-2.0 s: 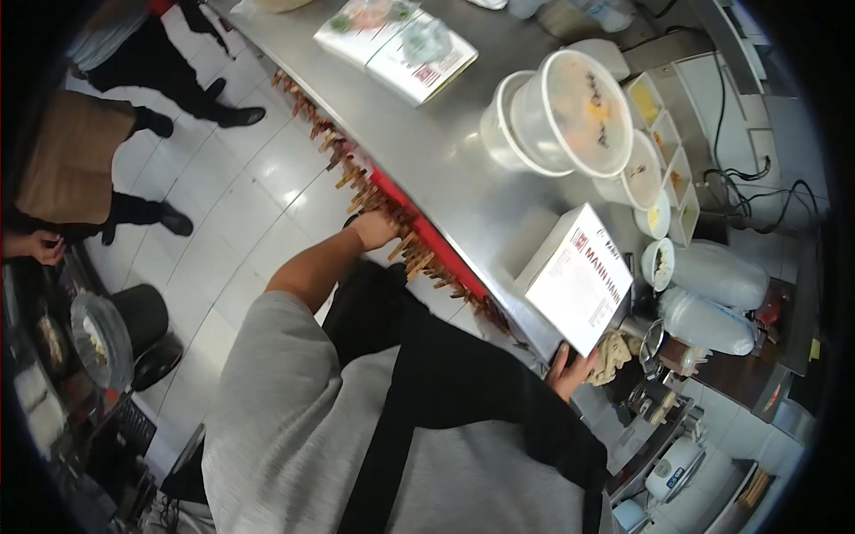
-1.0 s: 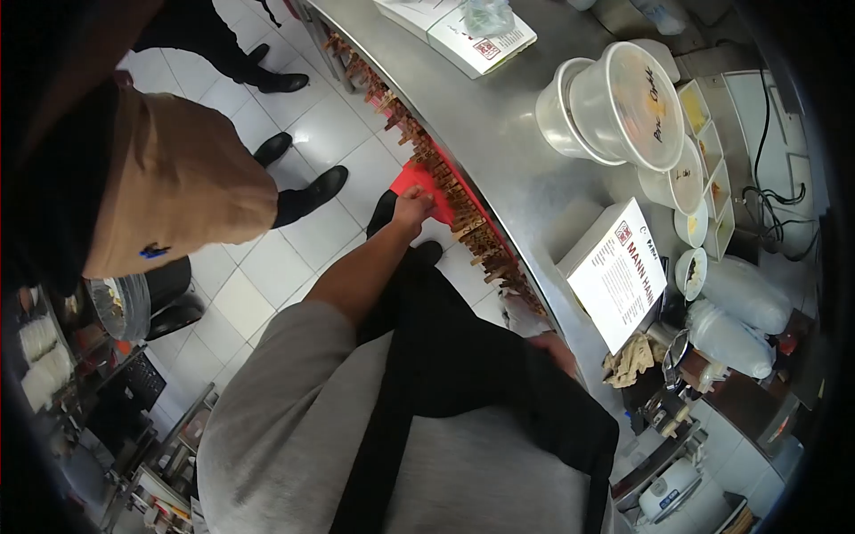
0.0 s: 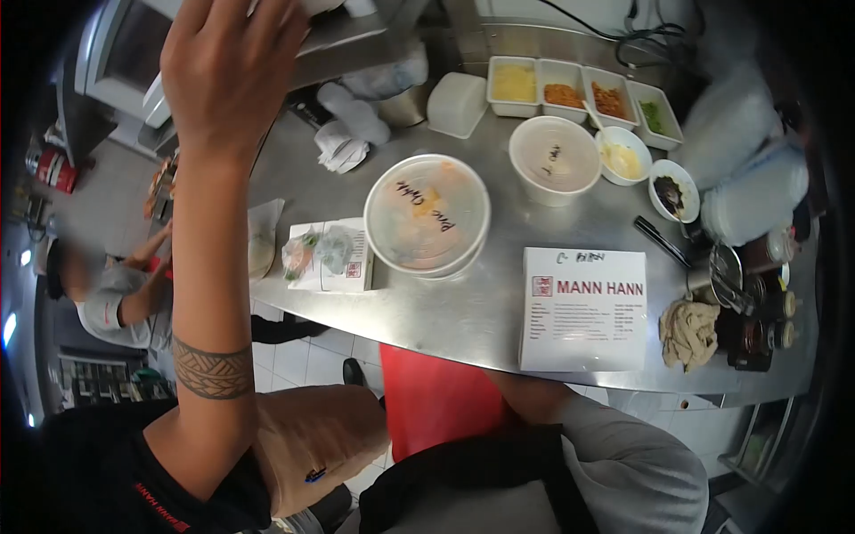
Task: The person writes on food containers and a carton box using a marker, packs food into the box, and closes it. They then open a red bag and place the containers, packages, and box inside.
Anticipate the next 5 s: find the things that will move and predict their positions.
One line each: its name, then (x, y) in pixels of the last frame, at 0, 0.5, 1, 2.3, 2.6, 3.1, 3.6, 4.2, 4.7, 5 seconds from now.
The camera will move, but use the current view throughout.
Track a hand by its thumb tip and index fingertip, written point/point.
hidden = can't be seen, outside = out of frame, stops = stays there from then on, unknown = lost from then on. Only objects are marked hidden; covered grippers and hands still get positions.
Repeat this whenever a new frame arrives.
red carrier bag: (438, 398) (446, 434) (561, 312) (623, 402) (624, 383) (622, 400) (624, 391) (623, 405) (631, 400) (615, 399)
left hand: outside (446, 447)/(426, 404) (472, 351)/(447, 323) (481, 368)/(476, 356) (455, 376)/(440, 368) (460, 396)/(444, 386) (485, 393)/(483, 380) (488, 403)/(492, 395) (487, 395)/(493, 384) (481, 384)/(486, 377)
right hand: (450, 348)/(459, 325) (425, 451)/(398, 414) (707, 362)/(717, 352) (505, 373)/(506, 362) (492, 384)/(484, 373) (489, 386)/(490, 375) (511, 383)/(512, 373) (513, 376)/(514, 365) (518, 367)/(517, 356) (507, 369)/(514, 360)

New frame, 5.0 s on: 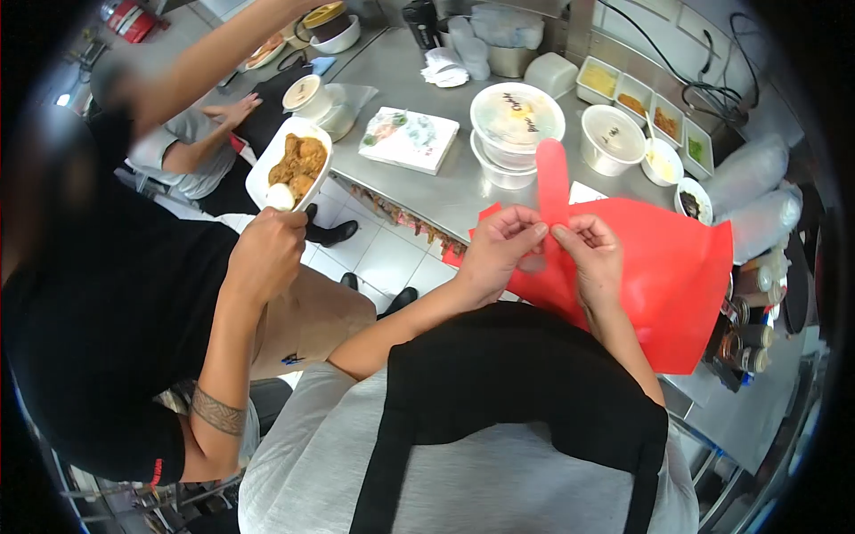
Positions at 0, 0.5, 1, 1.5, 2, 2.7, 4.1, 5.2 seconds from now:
red carrier bag: (633, 276) (635, 272) (641, 276) (592, 283) (304, 311) (290, 325) (243, 244) (232, 153)
small lidded paper cup: (307, 96) (307, 96) (307, 96) (307, 96) (307, 96) (307, 96) (295, 100) (375, 57)
plastic-wrapped food tub: (334, 113) (334, 113) (334, 113) (334, 113) (334, 113) (334, 113) (334, 113) (316, 95)
left hand: (539, 225)/(543, 225) (531, 220)/(538, 218) (535, 230)/(539, 230) (461, 212)/(469, 211) (205, 288)/(207, 285) (275, 362)/(268, 342) (210, 309)/(191, 280) (170, 209)/(154, 188)
right hand: (556, 230)/(563, 224) (568, 222)/(567, 214) (565, 226)/(560, 221) (575, 243)/(575, 243) (383, 371)/(372, 284) (334, 319)/(322, 304) (291, 104)/(300, 100) (302, 102)/(294, 101)

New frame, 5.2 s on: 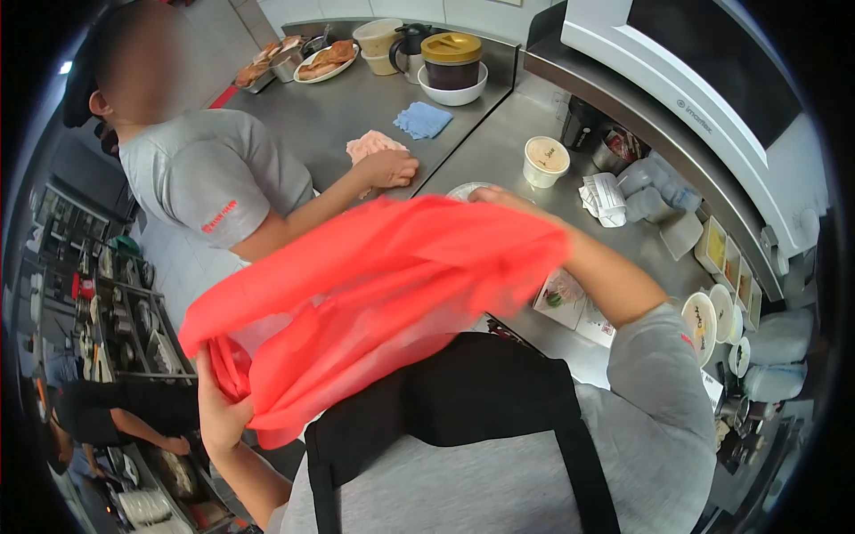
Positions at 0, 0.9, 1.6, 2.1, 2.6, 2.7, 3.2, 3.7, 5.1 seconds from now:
red carrier bag: (374, 294) (429, 166) (445, 158) (451, 238) (442, 239) (445, 240) (468, 236) (514, 242) (498, 235)
plastic-wrapped food tub: (470, 194) (475, 242) (470, 273) (498, 295) (498, 239) (498, 235) (509, 243) (509, 243) hidden
two stacked lidded food tubs: (697, 327) (697, 327) (697, 327) (697, 327) (697, 327) (697, 327) (697, 327) (697, 327) (483, 264)
left hand: (266, 389)/(207, 327) (344, 224)/(309, 170) (400, 202)/(363, 150) (469, 303)/(447, 234) (409, 275)/(356, 214) (421, 283)/(370, 219) (469, 280)/(442, 210) (494, 276)/(489, 209) (426, 305)/(401, 254)
right hand: (487, 226)/(468, 214) (461, 210)/(482, 202) (468, 260)/(464, 249) (517, 251)/(500, 233) (507, 223)/(498, 205) (505, 216)/(497, 199) (544, 253)/(538, 230) (672, 364)/(664, 368) (509, 289)/(504, 283)

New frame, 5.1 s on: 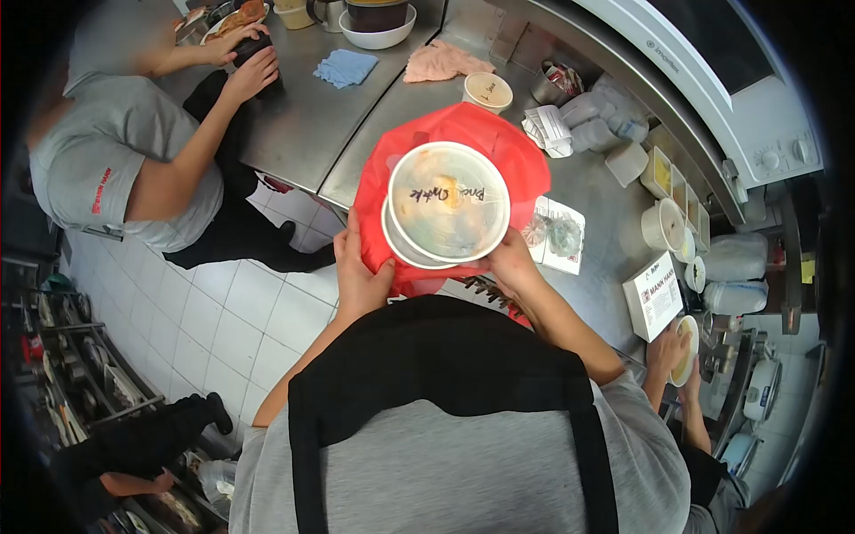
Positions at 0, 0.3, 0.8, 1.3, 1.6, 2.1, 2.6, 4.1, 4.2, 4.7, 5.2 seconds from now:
red carrier bag: (454, 174) (443, 181) (480, 179) (468, 179) (454, 177) (468, 173) (395, 226) (464, 195) (459, 173) (459, 143) (508, 143)
two stacked lidded food tubs: (448, 206) (468, 208) (438, 199) (422, 200) (399, 186) (438, 169) (438, 169) (438, 169) (438, 169) hidden hidden
single white lidded food tub: (663, 224) (663, 224) (663, 224) (659, 220) (668, 205) (660, 259) (496, 177) (521, 149) (521, 149) (521, 149) hidden
left hand: (386, 262)/(349, 210) (392, 270)/(356, 215) (389, 242)/(347, 210) (385, 239)/(386, 230) (350, 210)/(348, 201) (388, 205)/(391, 165) (562, 102)/(575, 96) (245, 86)/(255, 91) (220, 17)/(232, 22) (268, 27)/outside unknown
right hand: (475, 230)/(466, 225) (492, 231)/(481, 227) (487, 231)/(482, 233) (674, 237)/(672, 245) (687, 223)/(681, 224) (695, 264)/(694, 269) (549, 153)/(556, 163) (632, 59)/(619, 45) (623, 50)/(616, 20) (636, 29)/outside unknown

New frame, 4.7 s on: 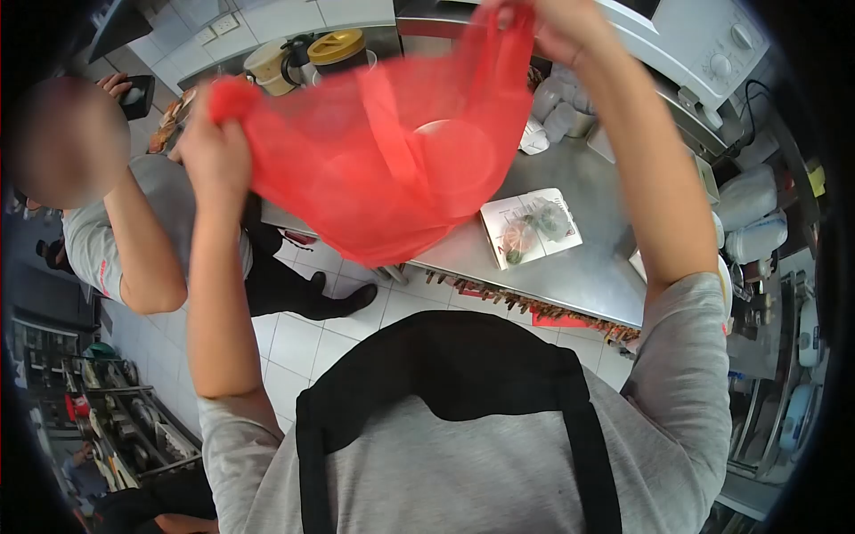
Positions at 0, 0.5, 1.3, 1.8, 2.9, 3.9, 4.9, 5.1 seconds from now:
red carrier bag: (387, 160) (416, 146) (479, 120) (479, 120) (479, 120) (313, 256) (394, 186) (401, 194)
white carton with sauce packets: (530, 228) (530, 228) (541, 233) (581, 258) (334, 338) (410, 310) (453, 185) hidden
small green condiment packet: (513, 256) (513, 256) (512, 269) (558, 318) (334, 445) (459, 385) (433, 284) (433, 284)

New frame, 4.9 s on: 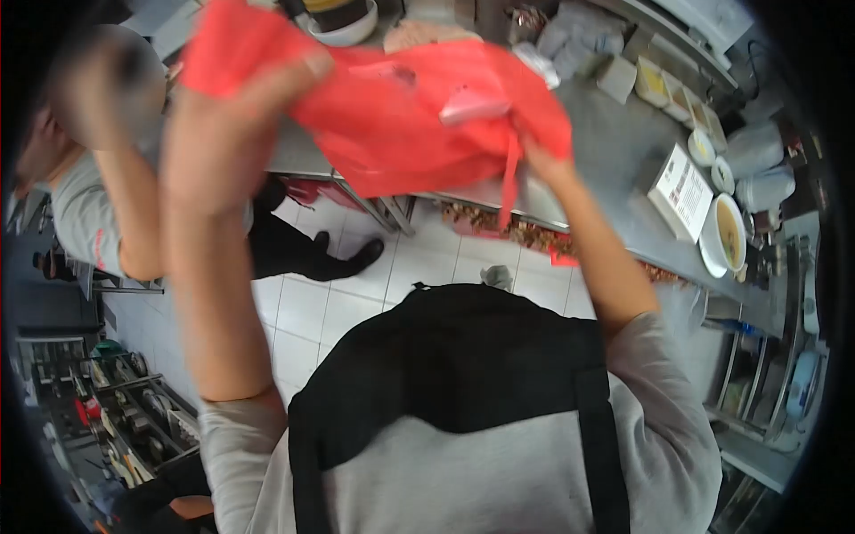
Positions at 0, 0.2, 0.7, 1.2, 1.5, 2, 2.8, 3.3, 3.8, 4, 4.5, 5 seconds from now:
red carrier bag: (407, 113) (416, 120) (481, 98) (481, 98) (481, 98) (481, 98) (481, 98) (445, 102) (451, 89) (435, 120) (464, 128) (481, 131)
small green condiment packet: (496, 278) (496, 278) (496, 278) (496, 278) (496, 278) (451, 316) (396, 361) (494, 58) (472, 39) (500, 66) outside hidden
left hand: (280, 63)/(277, 12) (185, 19)/outside (265, 284)/(243, 235) (481, 387)/(464, 380) (459, 370)/(440, 370) (447, 369)/(426, 369) (433, 360)/(413, 345) (377, 121)/(408, 62) (382, 21)/outside (345, 90)/(353, 54) (322, 154)/(315, 103) (187, 116)/(190, 103)
right hand: (519, 133)/(522, 116) (574, 80)/(585, 78) (572, 286)/(561, 292) (484, 313)/(484, 295) (446, 257)/(441, 247) (450, 286)/(444, 277) (436, 368)/(382, 362) (522, 69)/(466, 40) (489, 60)/(440, 29) (492, 63)/(466, 59) (522, 52)/(487, 8) (559, 61)/(555, 48)

